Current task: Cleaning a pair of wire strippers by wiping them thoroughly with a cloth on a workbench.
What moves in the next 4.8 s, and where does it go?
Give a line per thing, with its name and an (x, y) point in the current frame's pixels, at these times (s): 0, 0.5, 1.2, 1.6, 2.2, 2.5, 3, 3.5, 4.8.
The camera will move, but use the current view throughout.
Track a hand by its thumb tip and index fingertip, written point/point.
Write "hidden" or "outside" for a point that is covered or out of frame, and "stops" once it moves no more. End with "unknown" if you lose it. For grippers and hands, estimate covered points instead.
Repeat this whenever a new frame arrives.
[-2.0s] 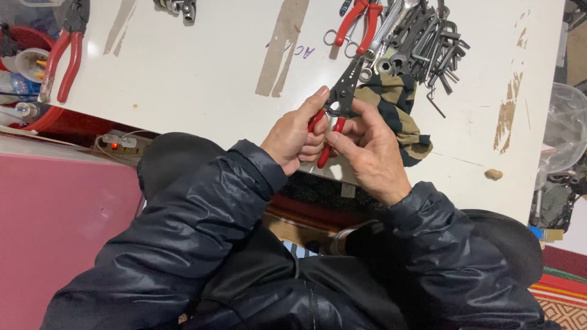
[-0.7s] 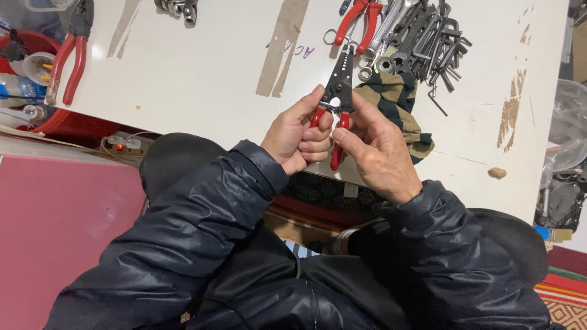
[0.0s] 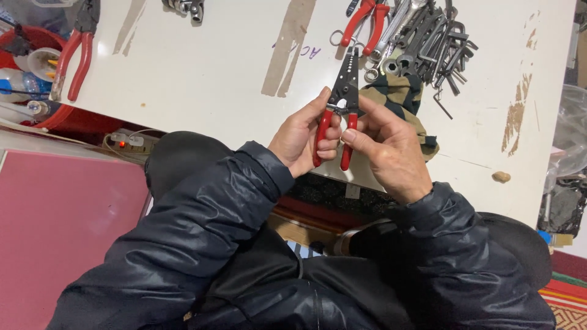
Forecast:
red-handled wire strippers: (342, 101) (339, 103) (344, 103) (349, 102) (340, 100) (344, 102) (347, 109) (351, 117) (351, 125)
camouflage cloth: (402, 103) (402, 103) (402, 103) (402, 103) (378, 112) (378, 111) (371, 108) (372, 106) (361, 105)
left hand: (326, 90)/(343, 122) (328, 88)/(363, 115) (327, 91)/(355, 121) (340, 106)/(342, 118) (330, 102)/(333, 116) (332, 103)/(336, 116) (339, 111)/(340, 127) (343, 118)/(345, 132) (342, 120)/(343, 133)
right hand: (341, 132)/(347, 92) (335, 132)/(345, 101) (350, 121)/(349, 97) (351, 132)/(351, 102) (371, 137)/(374, 122) (362, 141)/(364, 120) (382, 106)/(394, 79) (394, 96)/(399, 85) (365, 112)/(368, 106)

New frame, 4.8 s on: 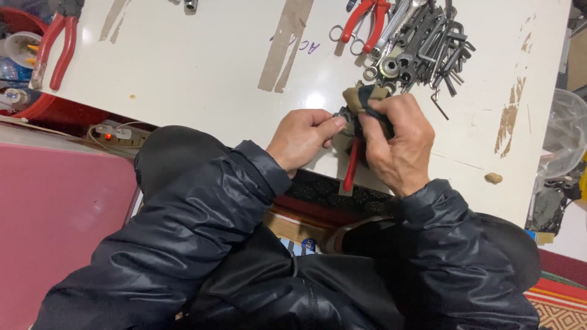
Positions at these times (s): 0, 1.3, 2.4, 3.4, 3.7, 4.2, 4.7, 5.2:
red-handled wire strippers: (349, 123) (354, 126) (357, 128) (351, 129) (339, 102) (351, 120) stops
camouflage cloth: (369, 105) (387, 106) (382, 100) (354, 113) (374, 114) (366, 100) (367, 104) (362, 119)
left hand: (340, 118)/(340, 131) (343, 124)/(341, 135) (345, 126)/(343, 136) (341, 122)/(340, 131) (327, 105)/(327, 116) (344, 123)/(344, 130) (338, 118)/(338, 126) (338, 118)/(338, 126)
right hand: (365, 110)/(368, 105) (404, 90)/(404, 80) (389, 95)/(392, 84) (362, 111)/(363, 106) (383, 110)/(380, 108) (377, 100)/(375, 95) (372, 102)/(371, 95) (363, 111)/(362, 104)

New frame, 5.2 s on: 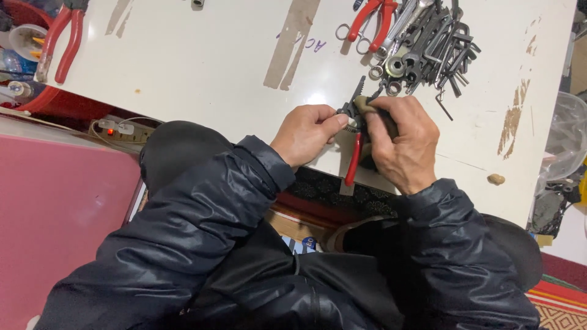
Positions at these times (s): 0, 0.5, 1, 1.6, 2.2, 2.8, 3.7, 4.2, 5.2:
red-handled wire strippers: (353, 115) (356, 109) (357, 109) (353, 101) (347, 110) (343, 114) (345, 120) (344, 122) (348, 133)
camouflage cloth: (369, 117) (353, 117) (361, 118) (375, 136) (363, 136) (373, 125) (365, 111) (365, 113) (358, 103)
left hand: (343, 116)/(342, 125) (344, 123)/(349, 123) (345, 123)/(350, 119) (338, 104)/(345, 109) (365, 134)/(375, 107) (353, 129)/(354, 129) (356, 132)/(352, 137) (357, 135)/(353, 139) (354, 150)/(348, 153)
right hand: (368, 110)/(368, 103) (358, 119)/(360, 117) (364, 117)/(361, 115) (361, 124)/(364, 118) (350, 124)/(353, 110) (375, 105)/(375, 95) (364, 112)/(362, 107) (365, 111)/(363, 105) (368, 104)/(359, 104)

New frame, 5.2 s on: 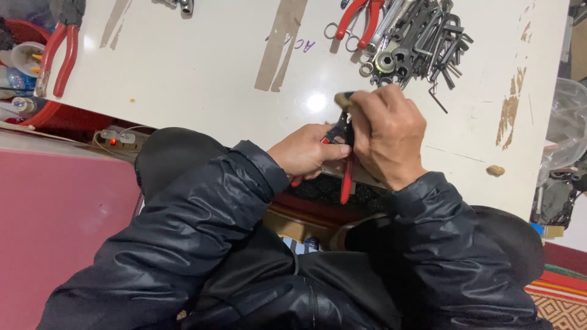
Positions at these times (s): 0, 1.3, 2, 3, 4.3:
red-handled wire strippers: (341, 131) (341, 127) (335, 131) (332, 132) (334, 114)
camouflage cloth: (347, 101) (357, 114) (335, 117) (327, 123) (348, 124)
left hand: (347, 148)/(342, 152) (347, 144)/(346, 147) (344, 146)/(342, 150) (331, 152)/(333, 151) (334, 144)/(342, 136)
right hand: (357, 102)/(348, 102) (357, 114)/(354, 109) (348, 118)/(341, 118) (336, 124)/(335, 126) (357, 126)/(353, 126)

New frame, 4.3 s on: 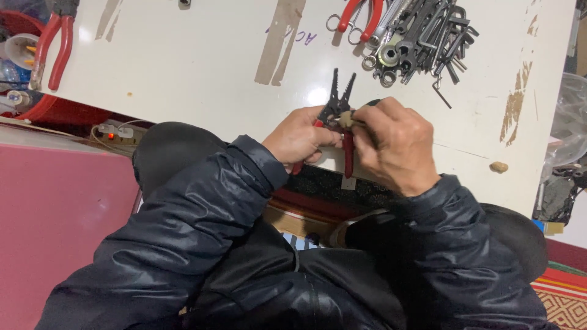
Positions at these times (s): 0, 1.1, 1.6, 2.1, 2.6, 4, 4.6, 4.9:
red-handled wire strippers: (336, 109) (327, 95) (338, 96) (338, 96) (324, 74) (343, 64) (326, 47) (340, 64)
camouflage cloth: (350, 119) (363, 120) (348, 136) (345, 138) (372, 104) (349, 134) (343, 131) (345, 129)
left hand: (336, 139)/(345, 131) (334, 93)/(337, 108) (333, 85)/(336, 118) (336, 83)/(335, 116) (313, 60)/(331, 86) (339, 49)/(344, 82) (315, 26)/(328, 57) (335, 51)/(343, 80)
right hand: (359, 122)/(355, 121) (360, 116)/(357, 106) (354, 120)/(360, 110) (348, 124)/(356, 116) (391, 90)/(401, 78) (356, 84)/(351, 106) (360, 98)/(351, 99) (360, 88)/(349, 93)

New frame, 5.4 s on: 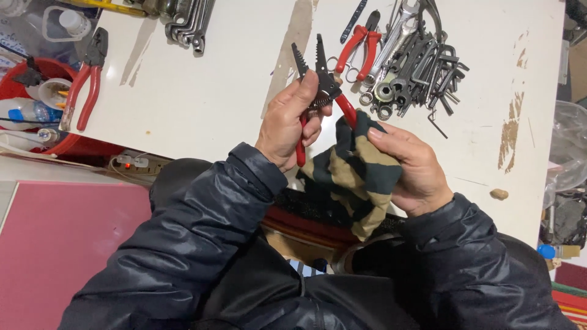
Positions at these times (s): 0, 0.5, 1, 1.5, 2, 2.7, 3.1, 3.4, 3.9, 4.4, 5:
red-handled wire strippers: (324, 88) (343, 103) (318, 92) (319, 91) (336, 111) (314, 88) (322, 89) (322, 91) (323, 87) (310, 75) (342, 100)
camouflage cloth: (358, 171) (361, 169) (346, 157) (351, 164) (339, 165) (354, 168) (355, 171) (353, 173) (339, 169) (397, 118) (362, 153)
left hand: (308, 73)/(325, 97) (330, 91)/(343, 116) (307, 81)/(321, 101) (308, 78)/(323, 99) (335, 101)/(342, 121) (300, 76)/(327, 89) (315, 81)/(335, 87) (328, 95)/(337, 93) (332, 99)/(347, 106) (314, 84)/(322, 98) (340, 102)/(346, 131)
right hand: (372, 135)/(353, 127) (370, 124)/(353, 116) (359, 140)/(360, 126) (370, 123)/(362, 126) (350, 128)/(356, 128) (368, 139)/(358, 139) (371, 134)/(355, 137) (366, 141)/(352, 142) (346, 142)/(343, 134) (445, 98)/(428, 96) (360, 125)/(353, 118)

